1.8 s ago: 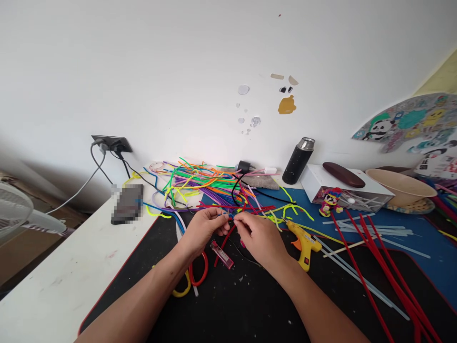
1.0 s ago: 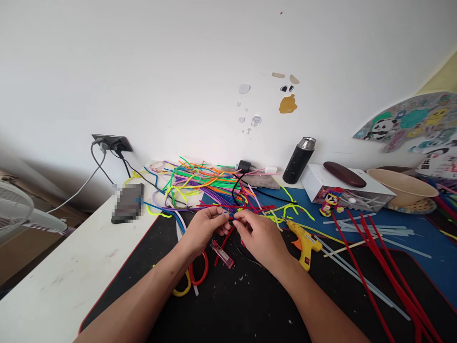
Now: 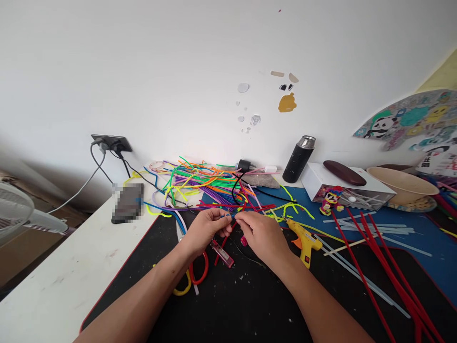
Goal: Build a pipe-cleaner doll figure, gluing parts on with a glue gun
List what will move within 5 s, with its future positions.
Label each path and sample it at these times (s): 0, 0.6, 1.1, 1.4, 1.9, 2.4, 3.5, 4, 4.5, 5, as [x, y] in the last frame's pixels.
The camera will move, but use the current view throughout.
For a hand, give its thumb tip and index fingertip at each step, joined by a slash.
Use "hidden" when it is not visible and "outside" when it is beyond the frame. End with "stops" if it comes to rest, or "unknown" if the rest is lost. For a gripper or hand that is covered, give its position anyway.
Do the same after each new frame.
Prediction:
blue pipe cleaner: [233, 215] [234, 214] [233, 210] [233, 211] [231, 211] [230, 211] [231, 217] [226, 208] [216, 167] [212, 162]
red and yellow scissors: [189, 267] [189, 267] [189, 267] [189, 267] [189, 267] [189, 267] [189, 267] [189, 267] [189, 267] [175, 267]
left hand: [237, 216]/[231, 222] [232, 208]/[232, 214] [226, 205]/[227, 218] [227, 208]/[226, 219] [221, 199]/[226, 216] [223, 200]/[225, 216] [234, 219]/[231, 223] [218, 200]/[214, 205] [198, 190]/[197, 190] [190, 185]/[190, 188]
right hand: [240, 219]/[233, 221] [242, 217]/[238, 218] [245, 213]/[242, 215] [245, 213]/[241, 214] [245, 213]/[241, 215] [244, 214]/[240, 217] [237, 222]/[232, 223] [244, 220]/[240, 218] [263, 259]/[260, 260] [169, 281]/[190, 256]

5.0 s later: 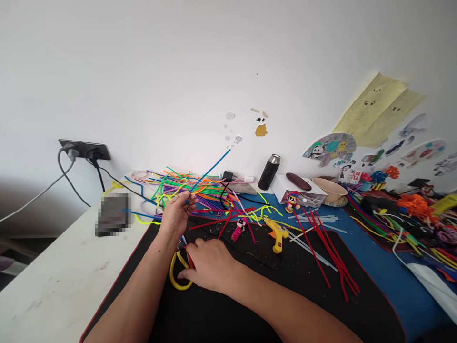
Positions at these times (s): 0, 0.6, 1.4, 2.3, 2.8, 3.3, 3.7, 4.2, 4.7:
blue pipe cleaner: [208, 172] [209, 172] [217, 177] [224, 181] [226, 182] [229, 189] [229, 198] [220, 202] [215, 208]
red and yellow scissors: [181, 264] [183, 262] [231, 231] [230, 231] [230, 235] [223, 235] stops
left hand: [190, 191]/[189, 194] [188, 189]/[187, 192] [198, 194]/[196, 197] [204, 195]/[202, 200] [204, 195]/[202, 201] [210, 198]/[207, 205] [216, 202]/[213, 208] [216, 204]/[213, 210] [217, 206]/[213, 211]
right hand: [176, 277]/[191, 254] [186, 271]/[185, 260] [230, 243]/[229, 233] [239, 224]/[220, 229] [234, 227]/[219, 232] [217, 230]/[215, 232] [215, 224]/[214, 229] [216, 224]/[215, 231] [216, 225]/[219, 236]

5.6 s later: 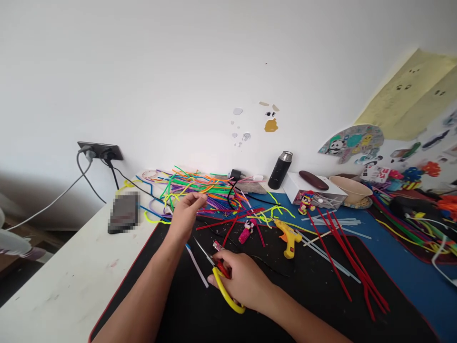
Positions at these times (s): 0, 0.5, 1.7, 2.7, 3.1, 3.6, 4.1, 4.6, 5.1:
blue pipe cleaner: [206, 193] [205, 194] [230, 214] [236, 213] [233, 214] [231, 217] [232, 213] stops
red and yellow scissors: [218, 273] [199, 263] [201, 274] stops
left hand: [208, 195]/[204, 199] [209, 195]/[204, 198] [233, 214]/[228, 217] [235, 212]/[232, 216] [234, 212]/[227, 219] [234, 214]/[226, 223] [232, 207]/[232, 213] [228, 205]/[228, 216] [230, 210]/[223, 220]
right hand: [208, 280]/[211, 264] [197, 270]/[197, 252] [231, 214]/[230, 218] [240, 209]/[239, 213] [234, 214]/[235, 218] [233, 218]/[233, 221] [236, 213]/[237, 217] stops

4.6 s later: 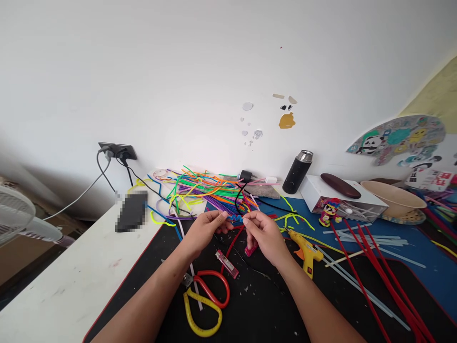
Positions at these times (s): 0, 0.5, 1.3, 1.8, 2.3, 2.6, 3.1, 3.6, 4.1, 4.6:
left hand: [232, 212]/[232, 225] [234, 218]/[226, 228] [228, 209]/[228, 222] [232, 215]/[227, 224] [229, 212]/[223, 222] [227, 209]/[227, 219] [224, 208]/[227, 213] [232, 215]/[230, 221] [231, 214]/[230, 225] [233, 215]/[228, 225]

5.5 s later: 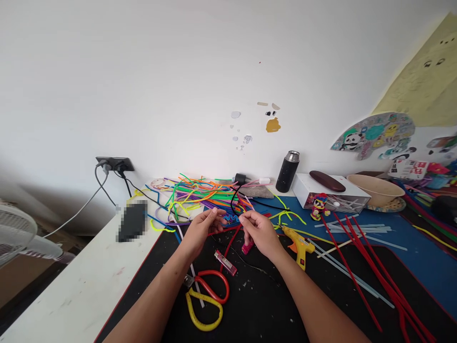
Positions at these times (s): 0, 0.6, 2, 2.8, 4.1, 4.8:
blue pipe cleaner: [231, 218] [230, 220] [231, 226] [230, 225] [228, 221] [241, 255]
left hand: [220, 207]/[226, 214] [226, 213]/[228, 214] [234, 223]/[228, 231] [231, 219]/[226, 228] [224, 213]/[223, 226] [212, 206]/[219, 214]
right hand: [240, 217]/[239, 222] [238, 218]/[237, 224] [233, 228]/[230, 231] [233, 226]/[231, 228] [236, 222]/[234, 228] [254, 257]/[255, 265]

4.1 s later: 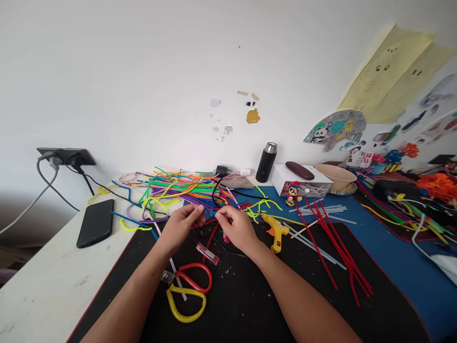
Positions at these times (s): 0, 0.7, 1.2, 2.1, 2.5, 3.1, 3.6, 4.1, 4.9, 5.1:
blue pipe cleaner: [210, 213] [224, 245] [231, 235] [234, 200] [235, 193] [239, 196] [233, 196] [227, 205] stops
pink pipe-cleaner doll: [227, 238] [227, 238] [227, 238] [227, 238] [227, 238] [236, 227] [224, 206] [221, 209] stops
left hand: [206, 205]/[204, 218] [192, 199]/[201, 207] [189, 197]/[197, 205] [211, 210]/[214, 208] [230, 234]/[230, 227] [234, 234]/[229, 234] [225, 213]/[218, 219] [226, 217]/[216, 220] stops
right hand: [218, 214]/[217, 220] [236, 245]/[237, 252] [240, 236]/[242, 244] [241, 198]/[241, 204] [240, 196]/[238, 202] [245, 197]/[242, 205] [241, 199]/[239, 208] [234, 205]/[233, 213] stops

